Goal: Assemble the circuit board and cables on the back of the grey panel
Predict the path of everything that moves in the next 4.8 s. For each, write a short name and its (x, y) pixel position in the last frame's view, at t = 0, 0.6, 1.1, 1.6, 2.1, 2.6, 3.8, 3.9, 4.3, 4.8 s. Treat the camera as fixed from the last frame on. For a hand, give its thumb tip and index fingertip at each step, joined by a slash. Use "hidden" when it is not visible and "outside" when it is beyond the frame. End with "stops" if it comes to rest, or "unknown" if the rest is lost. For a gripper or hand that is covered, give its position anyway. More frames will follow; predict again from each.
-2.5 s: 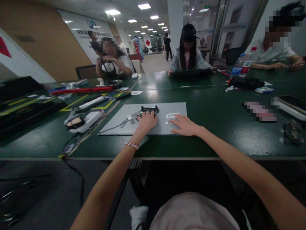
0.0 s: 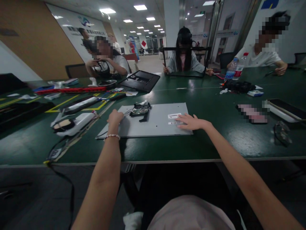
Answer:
grey metal panel: (149, 119) (156, 120) (168, 120) (180, 121) (182, 121) (184, 120) stops
circuit board in black bracket: (141, 111) (141, 111) (141, 111) (141, 111) (141, 111) (141, 111) (177, 115) (177, 115) (179, 117) (182, 119)
grey cable bundle: (122, 116) (154, 120) (154, 120) (154, 120) (154, 120) (154, 120) (157, 127) (157, 127) (159, 128) (161, 129)
right hand: (178, 126)/(175, 119) (200, 98)/(200, 98) (204, 99)/(206, 99) unknown

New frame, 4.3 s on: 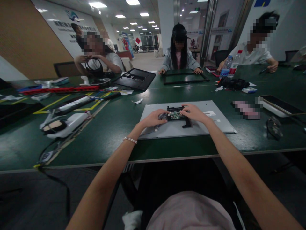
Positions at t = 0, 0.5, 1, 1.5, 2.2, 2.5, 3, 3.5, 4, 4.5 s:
circuit board in black bracket: (175, 114) (179, 116) (179, 118) (177, 117) (175, 117) (175, 117) (175, 117) (179, 119) stops
small strip of white tape: (138, 101) (138, 101) (138, 101) (138, 101) (138, 101) (136, 101) (137, 100) (159, 108) hidden hidden
grey cable bundle: (156, 127) (158, 128) (157, 131) (155, 133) stops
left hand: (166, 121)/(170, 113) (165, 116)/(165, 108) (165, 120)/(164, 110) (166, 128)/(164, 114) (136, 105)/(137, 102) (135, 103)/(134, 104) (134, 102)/(136, 104) (152, 109)/(154, 111) (158, 114)/(158, 116) (162, 114)/(163, 115)
right hand: (181, 112)/(180, 115) (187, 109)/(186, 105) (184, 111)/(183, 103) (183, 123)/(179, 106) (183, 122)/(180, 105) (182, 122)/(180, 105) (183, 121)/(180, 105) (184, 122)/(182, 106) (185, 123)/(182, 107) (186, 119)/(183, 105)

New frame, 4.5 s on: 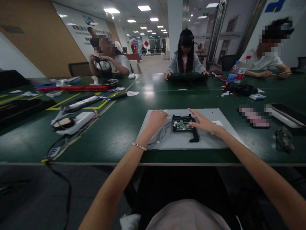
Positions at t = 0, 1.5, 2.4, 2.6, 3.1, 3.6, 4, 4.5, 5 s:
small strip of white tape: hidden (161, 114) hidden hidden hidden hidden (167, 117) (168, 118) (166, 122)
left hand: (165, 117)/(167, 118) (160, 116)/(163, 112) (178, 127)/(181, 118) (179, 133)/(183, 123) (178, 126)/(181, 118) (164, 118)/(168, 110) (163, 116)/(167, 113) (164, 118)/(166, 114) (165, 119)/(166, 119)
right hand: (189, 124)/(188, 109) (190, 113)/(187, 112) (188, 116)/(186, 117) (189, 116)/(186, 117) (189, 116)/(185, 116) (190, 114)/(185, 114) (187, 116)/(182, 115) (185, 117)/(180, 116) (181, 120)/(175, 115)

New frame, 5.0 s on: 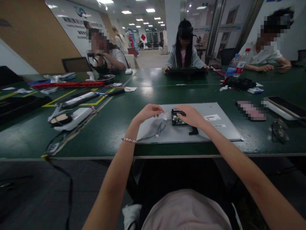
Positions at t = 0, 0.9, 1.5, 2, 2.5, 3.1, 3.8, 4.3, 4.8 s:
grey metal panel: (185, 122) (185, 122) (185, 122) (185, 122) (185, 122) (182, 123) (156, 119) (141, 116) (138, 116)
small strip of white tape: (163, 116) (162, 123) (162, 127) (164, 128) (166, 129) (120, 118) stops
left hand: (162, 113)/(163, 114) (162, 118)/(164, 117) (164, 126)/(163, 123) (165, 128)/(164, 121) (167, 130)/(164, 121) (184, 135)/(181, 128) (188, 139)/(180, 126) (182, 136)/(175, 123) (179, 137)/(176, 122)
right hand: (179, 115)/(172, 109) (170, 128)/(165, 132) (170, 130)/(166, 134) (170, 130)/(169, 135) (215, 122)/(212, 115) (218, 127)/(215, 120) (188, 122)/(184, 116) (169, 120)/(167, 113) (166, 120)/(164, 112)

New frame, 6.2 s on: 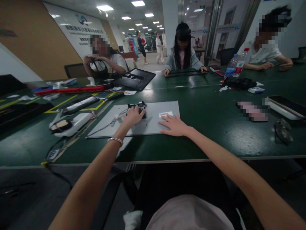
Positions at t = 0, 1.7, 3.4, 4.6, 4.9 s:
grey metal panel: (139, 119) (139, 119) (159, 120) (183, 121) (184, 121)
circuit board in black bracket: (137, 110) (176, 110) stops
grey cable bundle: (113, 122) (115, 117) (158, 120) stops
left hand: (144, 110)/(138, 107) (112, 114)/(107, 113) unknown
right hand: (161, 132)/(159, 122) (161, 131)/(159, 122) (197, 99)/(197, 97) (197, 108)/(200, 105) (198, 109)/(200, 106)

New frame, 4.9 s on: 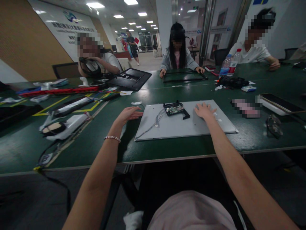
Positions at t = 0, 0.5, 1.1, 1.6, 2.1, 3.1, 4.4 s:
circuit board in black bracket: (174, 109) (174, 110) (175, 111) (179, 114) stops
grey cable bundle: (157, 119) (157, 119) (157, 124) (157, 126) (158, 126) (155, 127) (155, 127)
left hand: (140, 108)/(141, 110) (140, 108)/(141, 108) (163, 118)/(165, 110) (164, 121)/(167, 114) (163, 122)/(164, 112) (143, 103)/(139, 99) (175, 104)/(177, 104)
right hand: (195, 108)/(197, 105) (179, 113)/(177, 108) (181, 110)/(182, 112) (182, 108)/(182, 110) (181, 119)/(179, 109) (188, 101)/(185, 104) (179, 106)/(175, 103)

